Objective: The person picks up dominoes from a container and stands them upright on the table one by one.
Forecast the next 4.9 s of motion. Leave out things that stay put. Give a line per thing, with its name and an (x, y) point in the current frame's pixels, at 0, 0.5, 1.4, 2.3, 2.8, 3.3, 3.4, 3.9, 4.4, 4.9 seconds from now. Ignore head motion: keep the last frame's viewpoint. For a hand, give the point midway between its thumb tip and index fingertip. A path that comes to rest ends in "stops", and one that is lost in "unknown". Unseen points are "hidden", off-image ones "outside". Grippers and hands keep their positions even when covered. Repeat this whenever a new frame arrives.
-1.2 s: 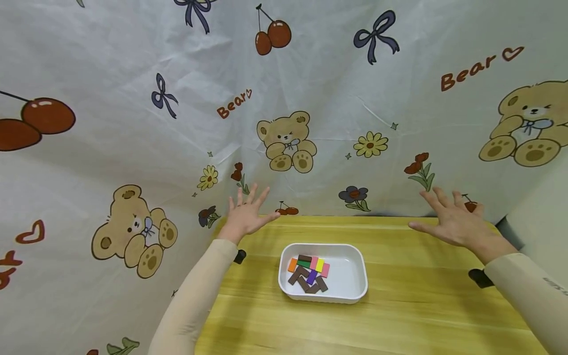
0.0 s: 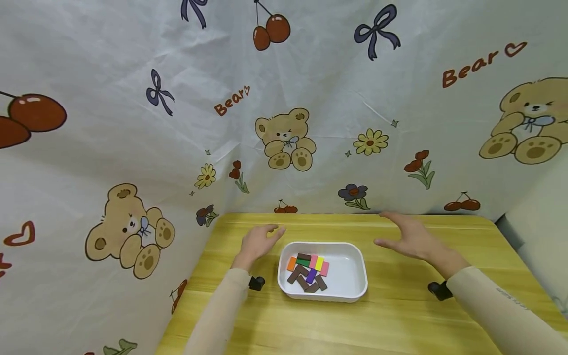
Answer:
left hand: (285, 228) (287, 234) (285, 242) (287, 247) stops
right hand: (383, 228) (363, 236) (339, 250) (328, 259) (327, 264) (328, 271) (327, 272) (329, 273) (331, 270) (332, 269)

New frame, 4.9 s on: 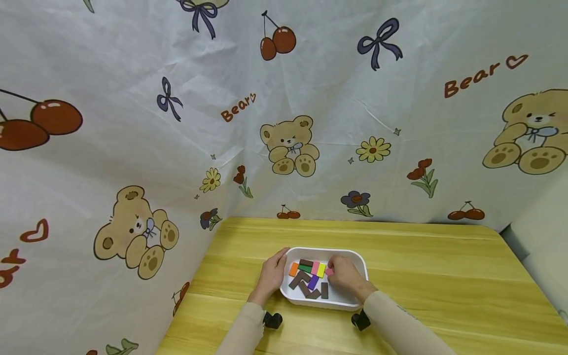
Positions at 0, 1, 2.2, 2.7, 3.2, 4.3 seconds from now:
pink domino: (328, 271) (333, 268) (359, 258) (368, 254) (375, 262) (376, 269)
right hand: (334, 275) (336, 272) (361, 263) (371, 259) (378, 267) (377, 274)

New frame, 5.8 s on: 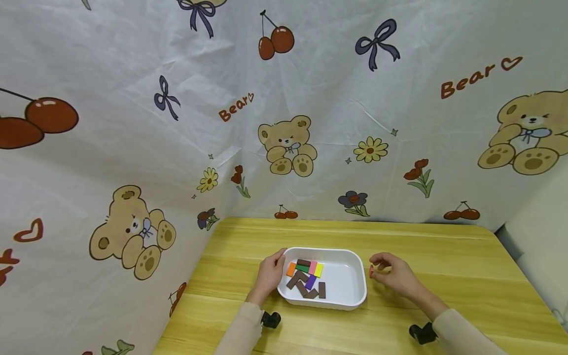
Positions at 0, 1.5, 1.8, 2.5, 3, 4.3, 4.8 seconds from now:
right hand: (375, 270) (336, 274) (328, 278) (323, 284) (324, 290) stops

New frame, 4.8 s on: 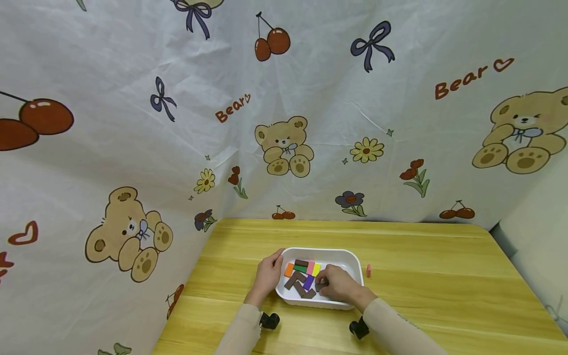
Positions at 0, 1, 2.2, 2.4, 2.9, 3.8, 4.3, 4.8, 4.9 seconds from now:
brown domino: (321, 285) (321, 279) (347, 264) (357, 261) (373, 259) (375, 269) stops
right hand: (323, 291) (323, 285) (348, 270) (358, 267) (376, 265) (378, 273) (377, 274) (380, 273) (382, 273)

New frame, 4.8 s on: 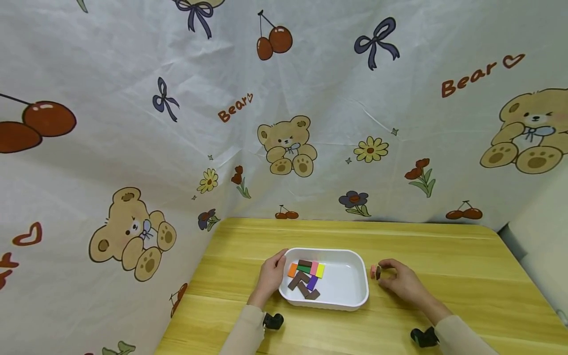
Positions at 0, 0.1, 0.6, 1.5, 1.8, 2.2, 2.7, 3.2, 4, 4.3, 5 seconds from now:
right hand: (384, 274) (386, 274) (381, 273) (347, 272) (337, 272) (331, 271) (327, 274) (326, 275) (330, 279) (327, 283) (326, 282)

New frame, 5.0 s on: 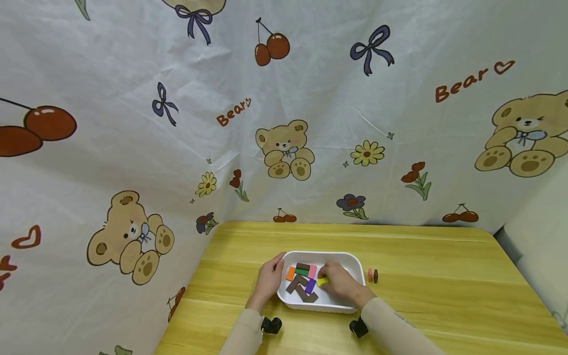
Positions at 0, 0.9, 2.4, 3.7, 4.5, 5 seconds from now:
yellow domino: (323, 281) (323, 273) (354, 271) (385, 267) (383, 274) (383, 274)
right hand: (324, 284) (324, 275) (356, 277) (385, 272) (386, 278) (385, 278)

